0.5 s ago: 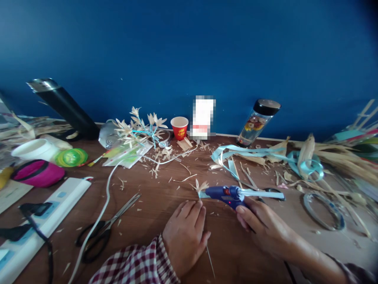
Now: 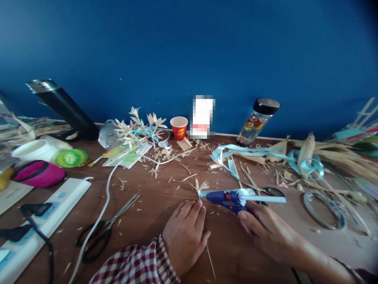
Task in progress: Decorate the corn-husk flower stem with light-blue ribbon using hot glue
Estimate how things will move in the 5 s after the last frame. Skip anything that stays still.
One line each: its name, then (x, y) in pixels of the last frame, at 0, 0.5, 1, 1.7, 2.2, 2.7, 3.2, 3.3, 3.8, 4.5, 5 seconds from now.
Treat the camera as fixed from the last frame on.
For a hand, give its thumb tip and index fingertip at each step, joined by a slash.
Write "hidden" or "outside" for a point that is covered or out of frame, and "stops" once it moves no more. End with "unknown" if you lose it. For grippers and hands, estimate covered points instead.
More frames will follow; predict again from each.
blue hot glue gun: (233, 200) (233, 195) (229, 195) (227, 198) (269, 204) (336, 210) (332, 205) stops
corn-husk flower on thin stem: (199, 188) (199, 188) (199, 188) (199, 188) (199, 188) (199, 188) (199, 188) (199, 188) (199, 186) (205, 175) (206, 175)
short light-blue ribbon strip: (203, 194) (203, 194) (203, 194) (203, 194) (203, 194) (203, 194) (203, 194) (203, 194) (205, 196) (211, 186) (212, 183)
left hand: (209, 230)/(206, 208) (208, 231)/(206, 208) (208, 231)/(206, 208) (208, 230)/(206, 208) (205, 229)/(206, 208) (208, 231)/(207, 208) (206, 229)/(206, 208) (205, 228)/(207, 209) (203, 221)/(207, 208) (201, 183)/(199, 178) (212, 192)/(210, 194)
right hand: (242, 213)/(236, 210) (241, 208)/(243, 218) (239, 208)/(235, 209) (237, 210)/(234, 211) (286, 218)/(278, 201) (350, 230)/(354, 220) (358, 225)/(367, 217) (346, 221)/(350, 210) (213, 192)/(209, 194) (213, 188)/(209, 185) (213, 185)/(210, 188)

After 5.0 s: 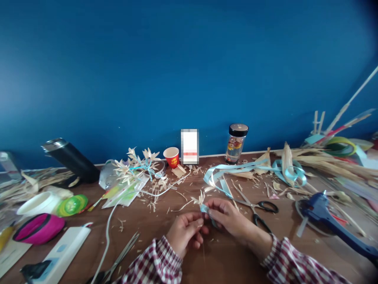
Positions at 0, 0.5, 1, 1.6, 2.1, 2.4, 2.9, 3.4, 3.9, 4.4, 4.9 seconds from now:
corn-husk flower on thin stem: (200, 200) (202, 205) (202, 206) (201, 206) (202, 206) (204, 205) (200, 209) (198, 210) stops
short light-blue ribbon strip: (204, 208) (204, 212) (204, 214) (203, 215) (203, 215) (206, 214) (205, 217) (204, 219) stops
left hand: (206, 218)/(207, 219) (202, 218)/(202, 222) (204, 219)/(203, 225) (202, 218)/(202, 225) (203, 219)/(202, 214) (206, 218)/(204, 214) (202, 214)/(202, 223) (201, 215)/(200, 223) (203, 220)/(199, 225) stops
right hand: (206, 210)/(204, 214) (208, 213)/(206, 217) (208, 212)/(209, 217) (206, 214)/(205, 220) (205, 212)/(204, 220) (207, 207)/(210, 220) (205, 212)/(206, 222) (206, 217)/(207, 221) (206, 218)/(205, 224) (205, 219)/(202, 224) (204, 220)/(206, 226)

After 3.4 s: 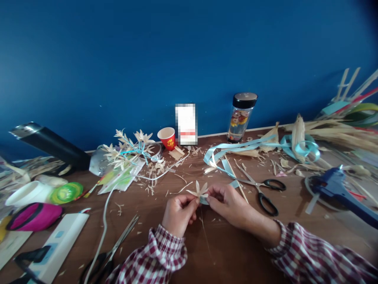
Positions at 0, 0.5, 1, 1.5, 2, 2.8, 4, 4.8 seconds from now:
short light-blue ribbon strip: (204, 200) (204, 204) (203, 205) (203, 202) (202, 203) (202, 203) (208, 209) (208, 208)
left hand: (201, 197)/(200, 204) (203, 203)/(199, 207) (202, 203)/(198, 209) (203, 201)/(199, 208) (201, 201)/(194, 203) (201, 203)/(197, 207) (201, 205)/(196, 209) (196, 199)/(195, 205)

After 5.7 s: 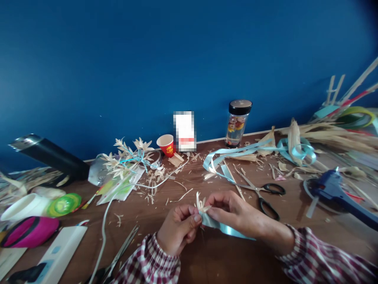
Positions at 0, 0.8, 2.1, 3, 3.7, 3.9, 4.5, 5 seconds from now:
corn-husk flower on thin stem: (201, 205) (201, 206) (198, 198) stops
short light-blue ribbon strip: (224, 229) (215, 226) (237, 256) (233, 262) (238, 256) (239, 255) (242, 255) (244, 250)
left hand: (201, 215)/(197, 221) (202, 215)/(199, 221) (203, 206)/(201, 205) (202, 211)/(205, 210) (204, 207)/(202, 203) (205, 208)/(203, 204) (203, 208)/(201, 208) (204, 211)/(200, 207)
right hand: (208, 214)/(209, 217) (209, 210)/(211, 211) (205, 207)/(202, 213) (203, 209)/(199, 215) (204, 205)/(203, 214) (204, 206)/(203, 214) (205, 208)/(204, 218) (205, 210)/(206, 215)

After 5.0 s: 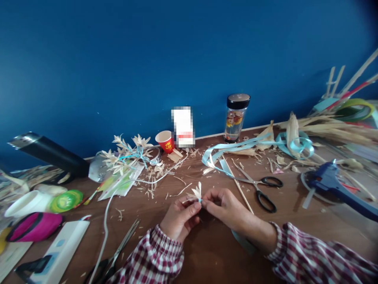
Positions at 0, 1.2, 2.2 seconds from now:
short light-blue ribbon strip: (241, 240) (240, 242) (205, 201)
right hand: (203, 203)/(204, 208) (204, 201)/(204, 207) (212, 196)/(205, 193)

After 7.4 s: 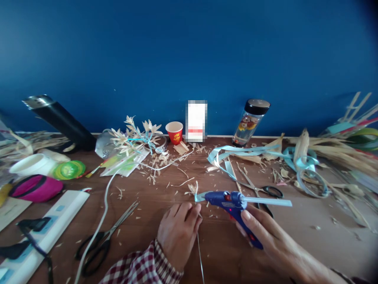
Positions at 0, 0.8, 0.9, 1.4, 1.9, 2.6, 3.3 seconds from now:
blue hot glue gun: (233, 204) (231, 205) (230, 204) (226, 201) (225, 208) (231, 208) (227, 207)
left hand: (197, 216)/(200, 205) (196, 220)/(198, 209) (196, 220)/(197, 208) (193, 217)/(191, 219) (187, 214)/(186, 222) (190, 212)/(188, 213) (188, 199)/(190, 205)
right hand: (243, 210)/(234, 214) (242, 213)/(232, 217) (241, 213)/(232, 219) (236, 210)/(230, 222) (236, 215)/(231, 227) (242, 216)/(233, 215) (238, 217)/(229, 220)

